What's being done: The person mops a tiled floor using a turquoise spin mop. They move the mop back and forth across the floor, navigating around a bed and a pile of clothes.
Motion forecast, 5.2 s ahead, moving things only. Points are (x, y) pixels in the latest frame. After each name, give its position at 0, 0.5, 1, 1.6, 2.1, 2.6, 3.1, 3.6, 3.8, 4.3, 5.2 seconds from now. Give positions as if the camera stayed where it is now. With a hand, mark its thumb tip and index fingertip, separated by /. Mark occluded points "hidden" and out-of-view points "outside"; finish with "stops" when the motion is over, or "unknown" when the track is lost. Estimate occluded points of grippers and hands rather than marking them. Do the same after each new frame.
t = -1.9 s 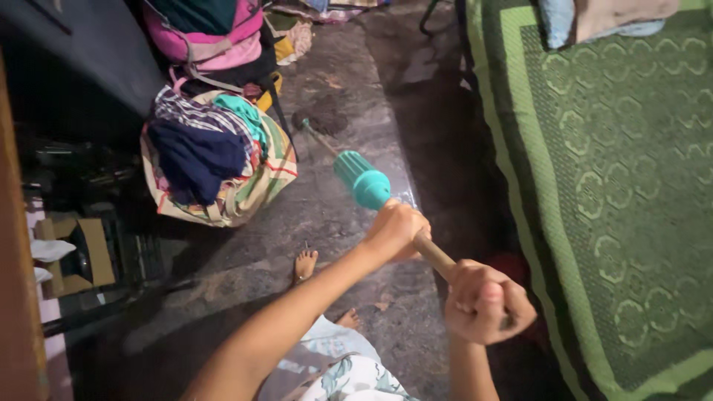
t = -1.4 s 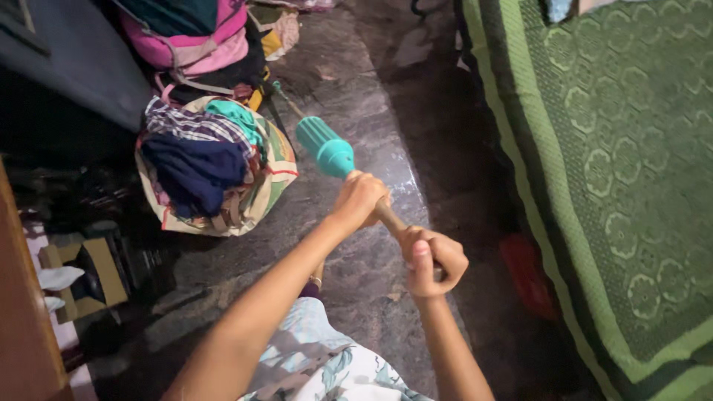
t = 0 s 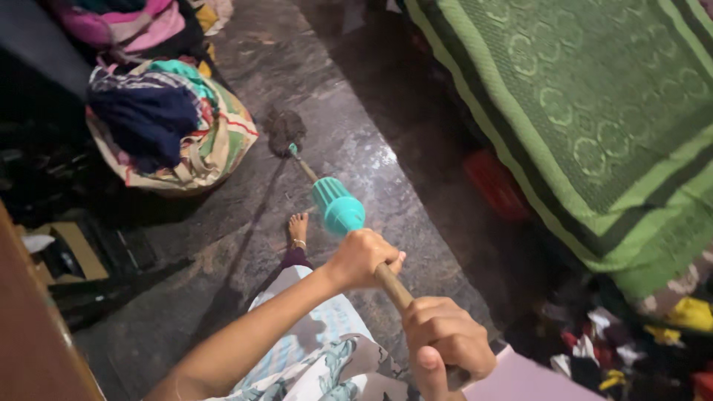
mop with turquoise wringer: (339, 207) (269, 71) (243, 26) (318, 176) (361, 270) (353, 118) (342, 41) (359, 133) (370, 217) (399, 276) (425, 46)
left hand: (401, 259)/(382, 266) (337, 131)/(324, 139) (302, 89)/(292, 97) (370, 233)/(347, 243) (395, 319)/(365, 324) (385, 192)/(365, 197) (363, 115)/(347, 120) (383, 210)/(360, 214) (387, 292)/(357, 291) (403, 334)/(375, 330) (415, 112)/(397, 115)
right hand: (422, 349)/(435, 357) (324, 113)/(342, 137) (275, 76)/(291, 91) (307, 323)/(352, 341) outside (316, 239)/(356, 250) (291, 120)/(319, 126) (301, 242)/(341, 265) (279, 381)/(327, 392) outside (346, 86)/(369, 101)

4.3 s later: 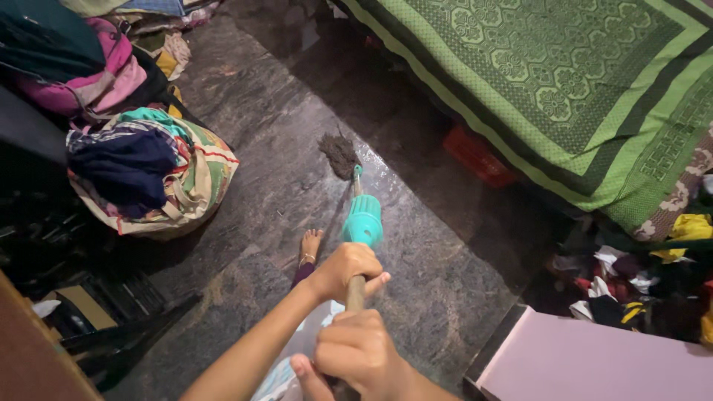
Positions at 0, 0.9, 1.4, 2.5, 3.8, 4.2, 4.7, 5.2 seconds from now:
mop with turquoise wringer: (363, 222) (355, 28) (356, 28) (384, 211) (409, 101) (397, 227) (404, 276) (408, 174)
left hand: (385, 280)/(361, 281) (363, 90)/(348, 96) (366, 88)/(352, 94) (392, 274)/(368, 272) (423, 158)/(406, 160) (410, 293)/(378, 292) (427, 342)/(400, 336) (446, 247)/(425, 251)
right hand: (298, 359)/(341, 374) (287, 74)/(308, 82) (287, 72)/(307, 82) (290, 323)/(332, 338) (357, 147)/(372, 161) (304, 340)/(339, 359) outside (374, 261)/(410, 277)

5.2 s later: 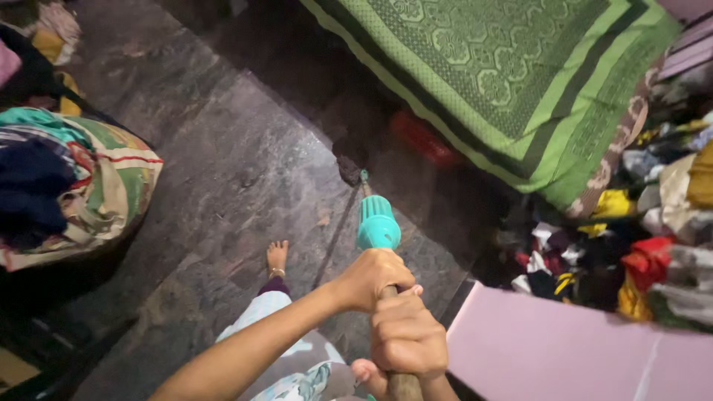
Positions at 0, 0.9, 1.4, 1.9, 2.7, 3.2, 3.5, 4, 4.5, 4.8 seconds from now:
mop with turquoise wringer: (378, 224) (355, 188) (387, 390) (345, 370) (226, 181) (267, 225) (370, 341) (401, 395) (327, 313) (255, 211)
left hand: (419, 292)/(397, 294) (384, 236)/(368, 242) outside (407, 380)/(392, 381) (304, 211)/(298, 216) (341, 253)/(331, 259) (451, 355)/(433, 360) (475, 397)/(452, 400) (425, 309)/(407, 317) (361, 217)/(349, 228)
right hand: (352, 358)/(390, 362) (309, 286)/(331, 289) outside outside (251, 274)/(278, 276) (312, 338)/(336, 330) outside outside outside (354, 292)/(373, 283)

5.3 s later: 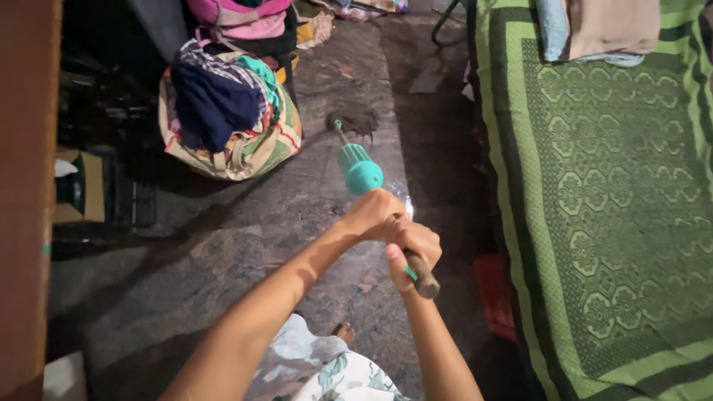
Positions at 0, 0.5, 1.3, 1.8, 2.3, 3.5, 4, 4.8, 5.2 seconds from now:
mop with turquoise wringer: (360, 170) (418, 315) (419, 261) (373, 78) (381, 77) (427, 162) (430, 29) (441, 59) (441, 161)
left hand: (406, 224)/(397, 222) (497, 369)/(476, 369) (468, 309)/(446, 312) (395, 142)/(384, 144) (405, 145)/(393, 146) (452, 232)/(430, 231) (442, 96)/(427, 100) (456, 137)/(435, 139) (445, 246)/(419, 239)
right hand: (389, 247)/(399, 253) outside (497, 381)/(493, 387) (368, 146)/(382, 154) (375, 141)/(394, 152) (427, 244)/(449, 262) (409, 87)/(430, 97) (420, 117)/(444, 132) (392, 246)/(424, 269)

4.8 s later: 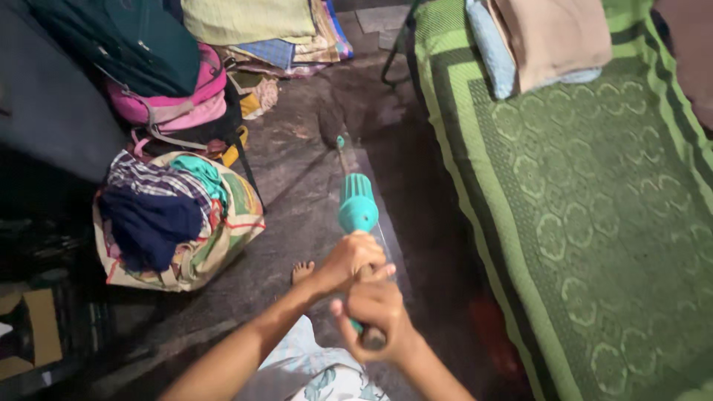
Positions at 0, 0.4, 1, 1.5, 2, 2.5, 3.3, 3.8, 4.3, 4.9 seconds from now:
mop with turquoise wringer: (358, 205) (370, 346) (392, 269) (406, 140) (404, 157) (393, 363) (414, 350) (428, 232) (398, 340) outside
left hand: (393, 272)/(374, 272) outside (405, 343)/(380, 332) (407, 208)/(389, 203) (407, 227)/(393, 221) outside outside (405, 290)/(390, 281) outside/(362, 400) outside
right hand: (338, 305)/(365, 321) outside (342, 380)/outside (356, 211)/(373, 223) (358, 232)/(376, 241) outside outside (344, 301)/(356, 308) outside outside

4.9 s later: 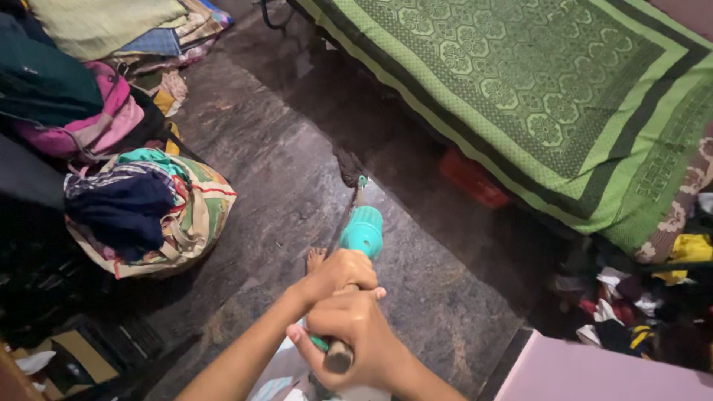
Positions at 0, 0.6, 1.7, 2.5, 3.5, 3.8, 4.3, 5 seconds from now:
mop with turquoise wringer: (362, 232) (355, 164) (352, 71) (364, 251) (383, 165) (380, 120) (386, 166) (407, 313)
left hand: (383, 297)/(356, 291) (375, 226)/(349, 223) (377, 103)/(359, 110) (389, 312)/(361, 308) (382, 222)/(362, 217) (381, 167)/(366, 166) (382, 216)/(363, 214) (407, 385)/(374, 376)
right hand: (294, 332)/(331, 346) (298, 233)/(330, 249) (365, 71)/(387, 8) (321, 349)/(347, 363) (316, 233)/(333, 242) (323, 165)/(332, 174) (309, 225)/(321, 233) outside

